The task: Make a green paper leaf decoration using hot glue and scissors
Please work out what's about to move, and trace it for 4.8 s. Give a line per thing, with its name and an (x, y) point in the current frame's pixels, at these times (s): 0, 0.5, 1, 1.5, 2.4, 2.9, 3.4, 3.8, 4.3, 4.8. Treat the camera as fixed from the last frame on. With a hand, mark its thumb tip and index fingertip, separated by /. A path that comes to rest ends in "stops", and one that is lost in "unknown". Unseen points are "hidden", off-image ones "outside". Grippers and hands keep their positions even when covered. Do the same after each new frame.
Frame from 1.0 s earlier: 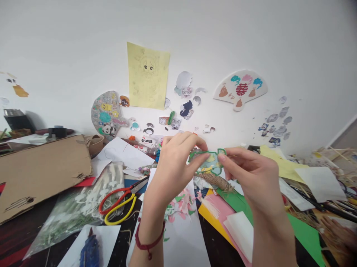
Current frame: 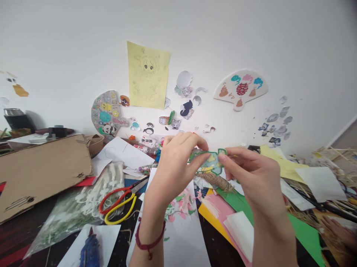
left hand: (206, 153)/(207, 154) (206, 153)/(206, 154) (206, 153)/(206, 155) (212, 153)/(210, 157) (211, 153)/(215, 157) stops
right hand: (219, 155)/(221, 155) (218, 155)/(220, 155) (216, 156)/(217, 157) stops

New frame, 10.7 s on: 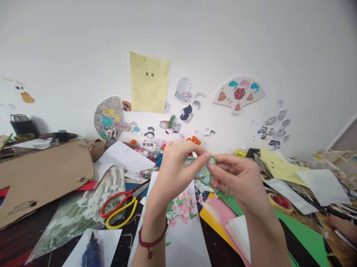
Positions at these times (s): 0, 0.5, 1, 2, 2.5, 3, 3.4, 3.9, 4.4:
right hand: (206, 165)/(203, 162) (204, 164)/(205, 167) (204, 163)/(206, 166) (203, 164)/(202, 164) (211, 160)/(205, 160) (209, 163)/(207, 165) (211, 161)/(208, 163) (213, 160)/(208, 167) (207, 166)/(210, 170)

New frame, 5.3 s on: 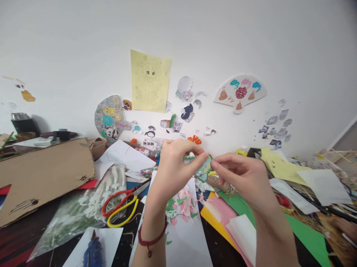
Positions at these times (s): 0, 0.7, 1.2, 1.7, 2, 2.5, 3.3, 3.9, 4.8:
green paper leaf decoration: (204, 169) (204, 169) (203, 170) (202, 171) (202, 171) (202, 172) (202, 173) (204, 172) (213, 176)
left hand: (206, 153)/(204, 161) (207, 155)/(205, 162) (210, 154)/(208, 162) (209, 154)/(207, 162) (209, 154)/(208, 163) (210, 154)/(207, 162) (210, 156)/(207, 162) (213, 152)/(210, 162) (221, 159)/(229, 162)
right hand: (211, 163)/(211, 167) (212, 158)/(209, 165) (206, 162)/(205, 169) (206, 164)/(205, 170) (205, 164)/(203, 169) (206, 164)/(204, 170) (206, 164)/(201, 166) (208, 164)/(208, 173) (217, 165)/(213, 166)

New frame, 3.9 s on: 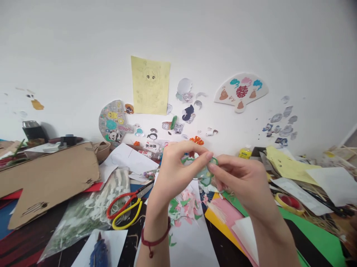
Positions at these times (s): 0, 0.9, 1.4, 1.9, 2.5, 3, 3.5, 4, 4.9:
green paper leaf decoration: (204, 172) (214, 176) (215, 174) (211, 171) (166, 216) (118, 230) (103, 252) outside outside
blue hot glue gun: (99, 254) (99, 254) (99, 254) (99, 254) (99, 254) outside outside outside outside
left hand: (213, 152)/(210, 161) (221, 158)/(229, 161) (222, 162)/(227, 166) (212, 154)/(225, 145) outside outside outside outside outside
right hand: (208, 164)/(209, 173) (217, 164)/(213, 166) (220, 165)/(220, 173) (226, 168)/(225, 174) (173, 208)/(178, 212) (125, 228)/(130, 233) (110, 242)/(121, 244) outside outside

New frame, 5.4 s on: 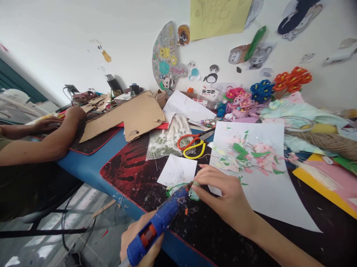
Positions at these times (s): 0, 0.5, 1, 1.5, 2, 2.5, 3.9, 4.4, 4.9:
right hand: (194, 185)/(195, 192) (194, 184)/(194, 192) (195, 184)/(194, 191) (195, 185)/(194, 193) (195, 185)/(194, 193) (194, 187)/(193, 194) (194, 187)/(194, 194) (196, 186)/(197, 193) (199, 183)/(204, 191)

